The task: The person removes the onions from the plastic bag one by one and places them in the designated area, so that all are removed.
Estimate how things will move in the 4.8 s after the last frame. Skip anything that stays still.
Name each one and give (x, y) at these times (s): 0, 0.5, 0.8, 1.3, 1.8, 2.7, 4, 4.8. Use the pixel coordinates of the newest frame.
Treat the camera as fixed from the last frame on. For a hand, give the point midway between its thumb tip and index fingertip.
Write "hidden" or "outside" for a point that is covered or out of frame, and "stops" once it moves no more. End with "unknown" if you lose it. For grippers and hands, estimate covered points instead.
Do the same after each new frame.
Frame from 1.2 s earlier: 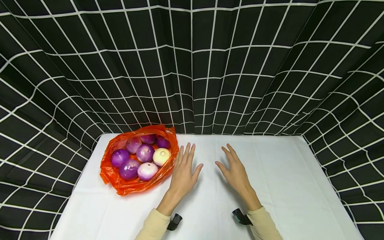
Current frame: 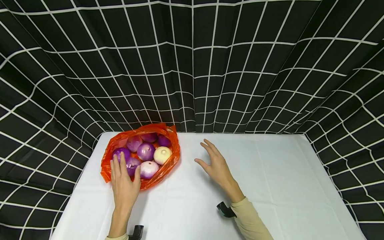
cream and purple peeled onion: (163, 155) (163, 155) (163, 155) (162, 155) (161, 155) (158, 151) (194, 132) (202, 138)
left hand: (134, 160) (109, 168) (104, 172) (106, 174) (111, 175) stops
right hand: (202, 152) (185, 154) (173, 157) (163, 153) (164, 151) (162, 150) (198, 131) (206, 136)

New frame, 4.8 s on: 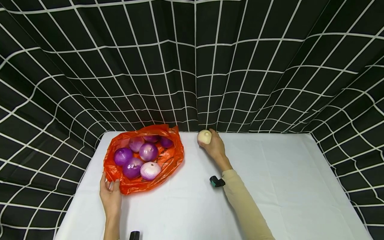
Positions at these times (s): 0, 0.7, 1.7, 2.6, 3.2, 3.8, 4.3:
right hand: (209, 136) (209, 135) (197, 132) (152, 165) (147, 177) (147, 174) (153, 168)

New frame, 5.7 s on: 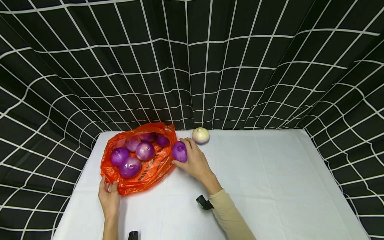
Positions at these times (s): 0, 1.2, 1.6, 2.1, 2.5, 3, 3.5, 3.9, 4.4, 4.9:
purple and white peeled onion: (180, 152) (219, 141) (220, 137) stops
right hand: (180, 151) (221, 139) (221, 135) (221, 133) (222, 132) (224, 128) (210, 126) (183, 140) (151, 155) (134, 167)

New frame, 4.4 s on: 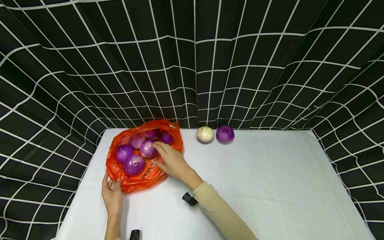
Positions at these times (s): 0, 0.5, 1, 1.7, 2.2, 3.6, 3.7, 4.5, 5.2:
cream and purple peeled onion: (134, 165) (134, 165) (131, 165) (136, 165) (137, 166) (170, 158) (175, 155) (206, 142) (240, 134)
right hand: (156, 153) (138, 165) (130, 166) (135, 166) (136, 166) (171, 157) (176, 153) (207, 141) (242, 132)

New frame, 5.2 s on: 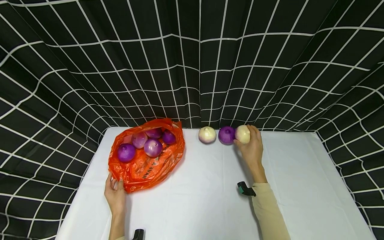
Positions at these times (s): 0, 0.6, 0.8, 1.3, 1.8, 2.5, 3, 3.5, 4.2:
right hand: (245, 133) (249, 135) (248, 135) (249, 134) (233, 127) (175, 148) (150, 154) (154, 151) (152, 154)

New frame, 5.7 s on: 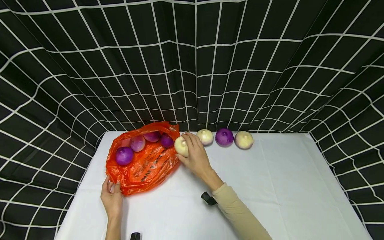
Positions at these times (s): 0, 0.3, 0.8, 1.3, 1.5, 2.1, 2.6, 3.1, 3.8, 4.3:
cream and purple peeled onion: (182, 146) (198, 141) (228, 130) (252, 131) (259, 133) (264, 140) (264, 139) (265, 140) (261, 139) (261, 139)
right hand: (183, 145) (198, 139) (230, 128) (254, 128) (262, 130) (267, 135) (267, 135) (269, 135) (261, 125) (226, 129)

